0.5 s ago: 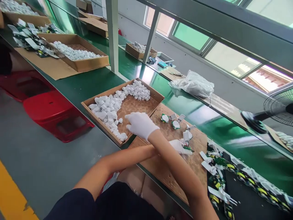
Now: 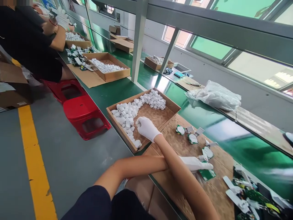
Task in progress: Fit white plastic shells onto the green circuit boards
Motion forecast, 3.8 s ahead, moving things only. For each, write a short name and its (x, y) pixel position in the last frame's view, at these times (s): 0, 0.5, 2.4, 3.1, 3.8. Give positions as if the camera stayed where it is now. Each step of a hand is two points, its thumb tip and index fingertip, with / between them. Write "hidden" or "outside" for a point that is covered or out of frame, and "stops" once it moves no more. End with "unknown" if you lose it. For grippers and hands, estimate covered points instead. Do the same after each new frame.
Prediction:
green circuit board with plug: hidden (206, 170) (213, 177) (212, 179) (210, 175)
white plastic shell: (138, 124) (219, 152) hidden hidden hidden
right hand: (141, 126)/(138, 125) (225, 156)/(215, 151) (211, 176)/(211, 167) (217, 175)/(208, 167) (207, 172)/(205, 165)

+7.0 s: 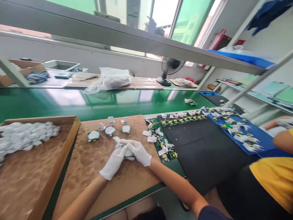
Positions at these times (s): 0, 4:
right hand: (126, 145)/(120, 141) (41, 113)/(35, 116)

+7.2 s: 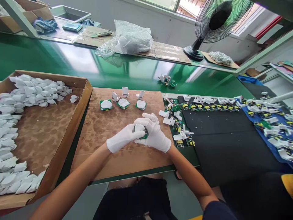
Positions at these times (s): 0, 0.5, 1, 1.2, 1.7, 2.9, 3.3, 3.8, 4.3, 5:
green circuit board with plug: (141, 133) (142, 135) (142, 135) (142, 134) (145, 133) (148, 138) (146, 134) (147, 136) (146, 137) (143, 135)
right hand: (135, 141)/(136, 124) (135, 139)/(134, 125) (134, 140)/(134, 121) (135, 137)/(135, 125) (135, 138)/(138, 121) (136, 139)/(134, 127) (134, 140)/(142, 114) (138, 136)/(137, 122) (134, 139)/(136, 120) (133, 140)/(141, 114)

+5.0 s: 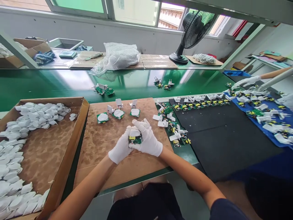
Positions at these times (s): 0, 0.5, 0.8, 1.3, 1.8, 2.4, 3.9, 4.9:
green circuit board with white shell: (135, 112) (135, 112) (135, 112) (135, 112) (135, 112) (134, 111) (122, 127) (129, 132)
green circuit board with plug: (135, 139) (128, 100) (125, 89) (176, 85) (166, 87) (146, 90) stops
left hand: (131, 126)/(140, 127) (129, 123)/(139, 129) (131, 123)/(140, 131) (136, 127)/(144, 135) (137, 127)/(143, 132) (124, 123)/(133, 125) (119, 120)/(121, 119) (140, 132)/(137, 126)
right hand: (129, 146)/(133, 121) (127, 107)/(130, 86) (129, 94)/(127, 85) (174, 88)/(175, 82) (174, 86)/(176, 84) (135, 118)/(131, 106) (127, 122)/(125, 118) (141, 120)/(138, 126)

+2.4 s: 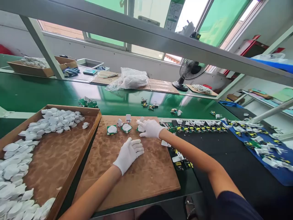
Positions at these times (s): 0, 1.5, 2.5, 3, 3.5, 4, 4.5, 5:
green circuit board with white shell: (141, 128) (131, 142) (136, 148) (135, 146) (134, 145) (140, 153) (140, 156) (142, 153)
left hand: (132, 138)/(140, 142) (130, 135)/(131, 134) (147, 149)/(145, 143) (141, 142)/(140, 140) (142, 142)/(140, 139) (137, 140)/(144, 144) (141, 142)/(146, 144) (145, 148)/(145, 148)
right hand: (142, 135)/(140, 123) (139, 138)/(137, 134) (149, 137)/(145, 143) (145, 145)/(145, 138) (144, 146)/(141, 140) (141, 149)/(139, 146) (136, 163)/(138, 141) (136, 160)/(138, 141)

